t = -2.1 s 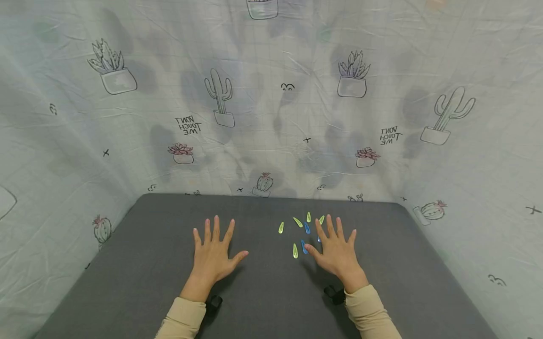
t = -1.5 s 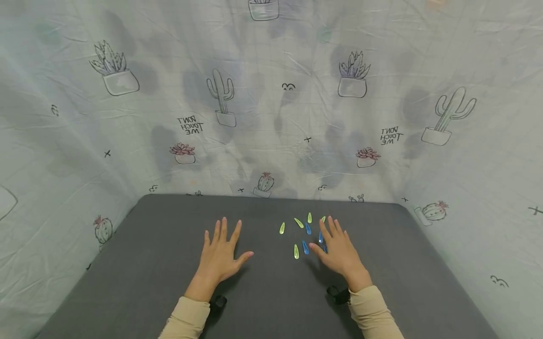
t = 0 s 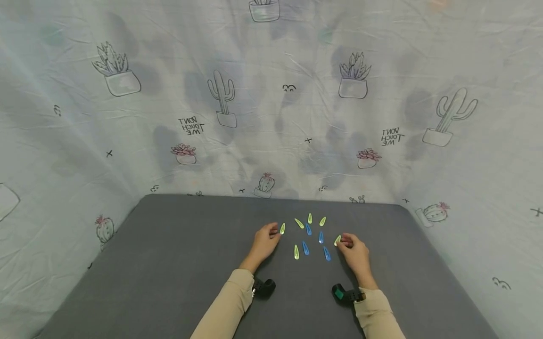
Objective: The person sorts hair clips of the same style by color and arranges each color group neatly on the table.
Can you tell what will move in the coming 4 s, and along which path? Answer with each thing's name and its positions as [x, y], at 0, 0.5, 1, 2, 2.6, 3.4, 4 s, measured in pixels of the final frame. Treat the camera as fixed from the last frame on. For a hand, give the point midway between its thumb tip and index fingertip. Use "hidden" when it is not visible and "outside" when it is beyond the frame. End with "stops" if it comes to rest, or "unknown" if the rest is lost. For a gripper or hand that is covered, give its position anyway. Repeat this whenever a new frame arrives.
lime green snap hair clip: [283, 229] [282, 228] [283, 227] [281, 226] [273, 228] [252, 231] [247, 230]
left hand: [276, 230] [279, 228] [281, 228] [279, 227] [269, 229] [247, 231] [243, 229]

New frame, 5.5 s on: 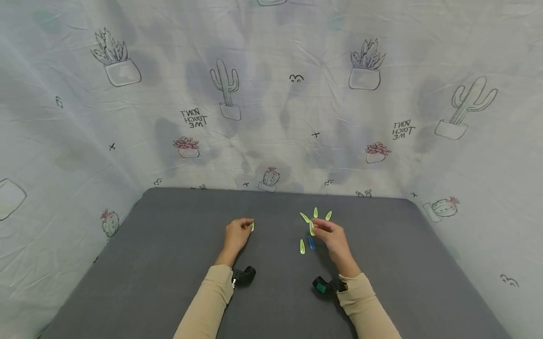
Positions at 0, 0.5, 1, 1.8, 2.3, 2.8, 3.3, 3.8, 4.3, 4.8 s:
lime green snap hair clip: [311, 229] [285, 226] [262, 224] [256, 226] stops
right hand: [310, 226] [283, 224] [260, 222] [253, 224] [253, 223] [260, 222] [273, 225] [289, 231] [300, 240] [302, 245]

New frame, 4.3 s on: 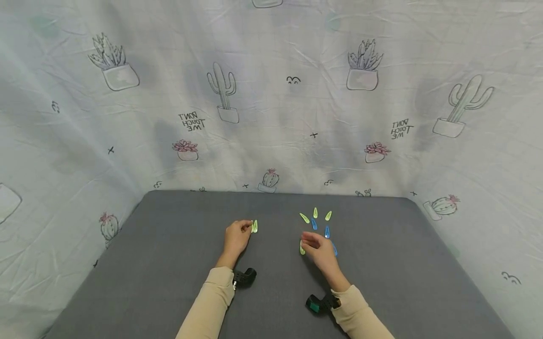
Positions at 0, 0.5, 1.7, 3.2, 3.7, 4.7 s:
lime green snap hair clip: [302, 248] [302, 248] [302, 247] [296, 242] [283, 233] [263, 226]
right hand: [300, 241] [302, 246] [300, 248] [294, 242] [281, 235] [261, 226]

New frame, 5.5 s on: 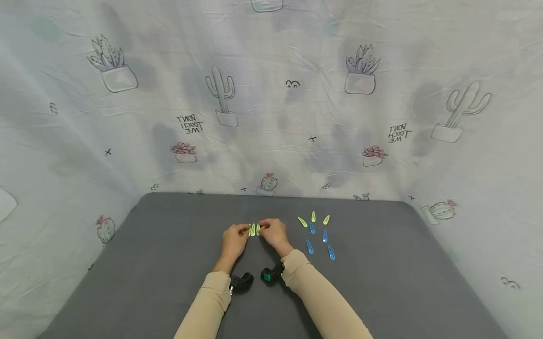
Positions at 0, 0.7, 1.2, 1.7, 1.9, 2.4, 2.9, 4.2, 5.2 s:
right hand: [257, 230] [256, 229] [261, 228] [281, 224] [293, 220] [318, 217] [328, 219] stops

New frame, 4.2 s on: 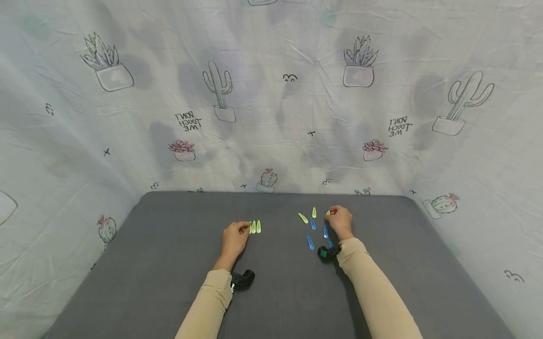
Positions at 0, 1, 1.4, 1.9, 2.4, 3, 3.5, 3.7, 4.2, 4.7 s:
lime green snap hair clip: [328, 214] [327, 215] [320, 215] [308, 217] [291, 221] [271, 223] [264, 224] stops
right hand: [327, 215] [327, 215] [321, 215] [307, 216] [290, 220] [269, 223] [262, 224] stops

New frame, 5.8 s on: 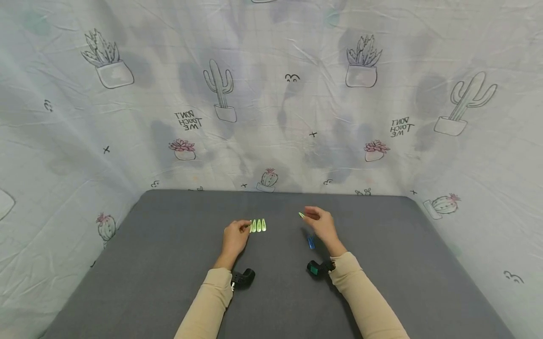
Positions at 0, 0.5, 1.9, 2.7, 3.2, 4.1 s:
lime green snap hair clip: [314, 211] [314, 211] [316, 211] [317, 212] [309, 215] [279, 225]
right hand: [302, 214] [316, 214] [313, 212] [315, 213] [308, 213] [278, 224]

